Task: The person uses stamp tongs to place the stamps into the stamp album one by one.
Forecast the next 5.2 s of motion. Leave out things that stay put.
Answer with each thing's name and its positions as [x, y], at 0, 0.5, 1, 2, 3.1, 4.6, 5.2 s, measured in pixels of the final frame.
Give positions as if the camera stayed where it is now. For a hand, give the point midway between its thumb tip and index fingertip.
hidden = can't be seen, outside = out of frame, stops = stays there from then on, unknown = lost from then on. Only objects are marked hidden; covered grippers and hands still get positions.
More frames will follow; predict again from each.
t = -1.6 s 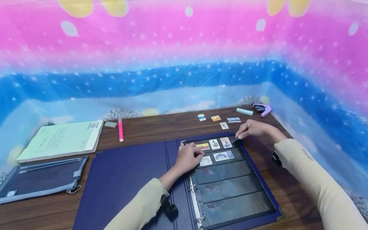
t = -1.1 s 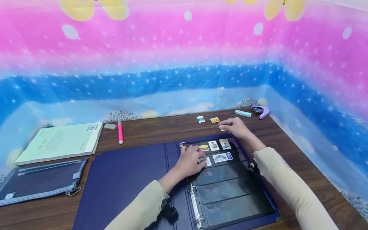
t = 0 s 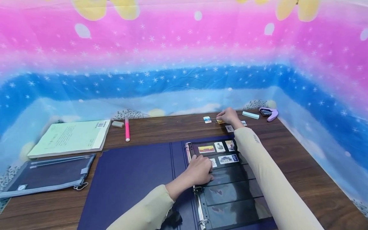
metal stamp tongs: [216, 119] [213, 117] [214, 112] [220, 156] [218, 168] [219, 167] [233, 124]
blue and white stamp: [207, 119] [206, 119] [206, 116] [212, 160] [210, 174] stops
left hand: [207, 174] [207, 174] [208, 171] [203, 167] stops
right hand: [212, 117] [210, 116] [211, 113] [217, 152] [215, 164] [216, 162] [228, 124]

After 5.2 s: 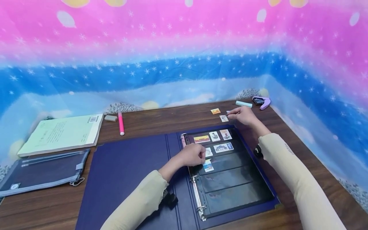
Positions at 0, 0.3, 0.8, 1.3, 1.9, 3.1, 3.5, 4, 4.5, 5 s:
metal stamp tongs: [227, 114] [227, 109] [224, 109] [223, 110] [222, 117] [228, 153] stops
orange and yellow stamp: [215, 111] [215, 111] [215, 111] [215, 112] [212, 121] [219, 159] [220, 161] stops
right hand: [222, 115] [223, 107] [220, 108] [219, 109] [218, 117] [224, 150] stops

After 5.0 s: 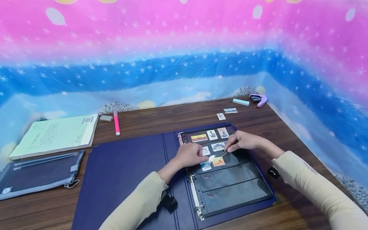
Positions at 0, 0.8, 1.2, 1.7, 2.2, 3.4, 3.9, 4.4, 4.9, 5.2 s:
metal stamp tongs: [225, 153] [232, 119] [230, 117] [226, 117] [228, 113] [237, 146] [237, 150] [238, 150] stops
small white illustrated stamp: [221, 116] [221, 116] [221, 116] [217, 116] [218, 112] [227, 145] [228, 150] [229, 153] [231, 156] [232, 158]
right hand: [221, 148] [229, 117] [227, 116] [223, 117] [225, 113] [234, 143] [234, 146] stops

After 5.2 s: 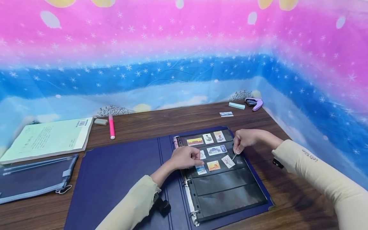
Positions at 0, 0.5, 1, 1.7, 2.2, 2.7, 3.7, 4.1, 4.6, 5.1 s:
metal stamp tongs: [235, 156] [236, 153] [237, 149] [234, 124] [237, 115] [237, 115] [234, 112] [232, 139] [229, 159] [227, 164]
wide gray-blue stamp: [227, 114] [227, 114] [227, 114] [227, 114] [227, 114] [227, 114] [220, 114] [218, 141] [214, 163] [214, 171]
left hand: [195, 160] [195, 161] [195, 161] [195, 161] [195, 162] [195, 162] [197, 166] [203, 183] [203, 182] [203, 176]
right hand: [231, 151] [232, 148] [233, 146] [231, 122] [233, 113] [232, 114] [231, 113] [230, 139] [225, 156] [223, 161]

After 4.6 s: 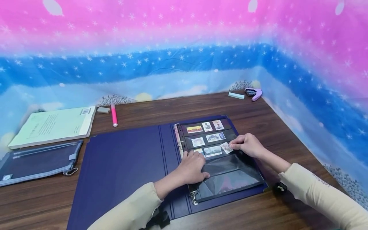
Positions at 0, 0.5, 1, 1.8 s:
metal stamp tongs: [228, 147] [225, 151] [225, 157] [228, 147]
wide gray-blue stamp: [213, 151] [213, 158] [213, 165] [213, 167]
left hand: [202, 168] [202, 163] [199, 159] [199, 159]
right hand: [224, 145] [222, 149] [222, 153] [224, 144]

